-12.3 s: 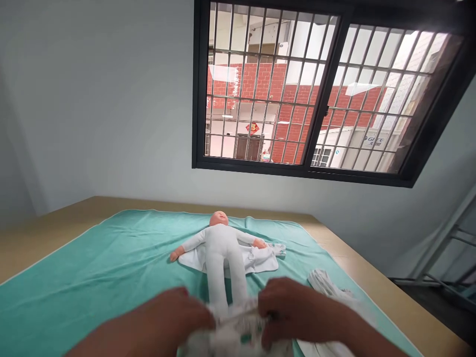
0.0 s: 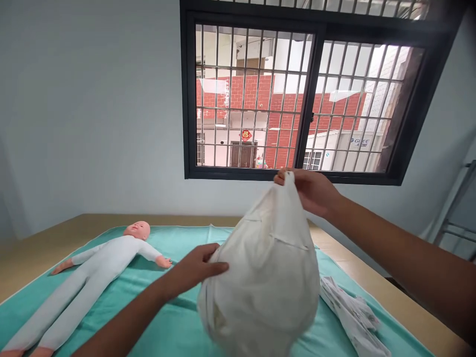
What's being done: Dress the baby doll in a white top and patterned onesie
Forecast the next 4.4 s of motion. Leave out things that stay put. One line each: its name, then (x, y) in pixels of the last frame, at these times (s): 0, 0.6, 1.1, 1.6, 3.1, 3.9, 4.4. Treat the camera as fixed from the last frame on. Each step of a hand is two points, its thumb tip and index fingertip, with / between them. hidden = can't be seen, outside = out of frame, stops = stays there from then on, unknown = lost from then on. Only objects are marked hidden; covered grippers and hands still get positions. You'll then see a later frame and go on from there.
white baby top with gray print: (262, 273) (249, 286) (235, 297) (225, 304) (233, 296) (221, 300) (216, 295)
left hand: (231, 270)/(230, 271) (175, 239)/(174, 240) unknown
right hand: (287, 175)/(291, 181) (316, 287)/(317, 286) unknown

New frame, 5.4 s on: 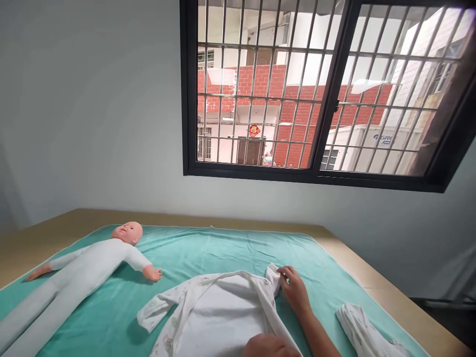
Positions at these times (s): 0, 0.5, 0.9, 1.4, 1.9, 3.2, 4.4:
white baby top with gray print: (219, 317) (220, 323) (211, 325) (218, 322) (221, 323) (221, 318) (224, 316)
left hand: outside/(290, 355) (238, 349)/outside unknown
right hand: (280, 273)/(275, 274) (266, 275)/(273, 290) (229, 316)/(228, 299) (228, 311)/(233, 286) (241, 291)/(237, 281) (210, 313)/(214, 286) (228, 285)/(231, 269)

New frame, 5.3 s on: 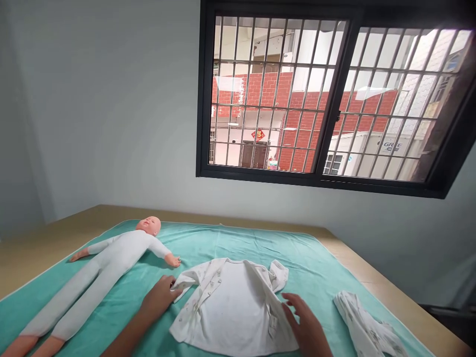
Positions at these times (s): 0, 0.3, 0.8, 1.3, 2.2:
right hand: (281, 309)/(278, 302) (288, 321)/(289, 327) (294, 278)/(296, 275) (296, 271)/(296, 275) (268, 303)/(260, 285)

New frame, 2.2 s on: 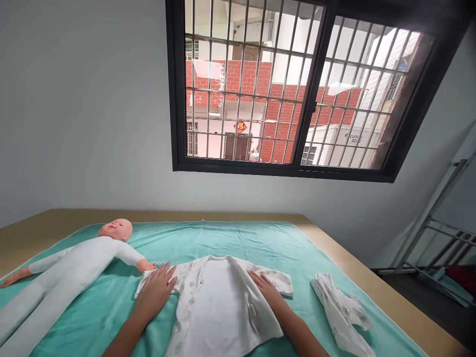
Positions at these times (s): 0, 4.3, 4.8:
baby doll: (74, 268) (225, 270) (221, 282)
white baby top with gray print: (221, 305) hidden (186, 293)
right hand: (252, 294)/(244, 278) (188, 272)/(188, 261) (203, 266)/(200, 263)

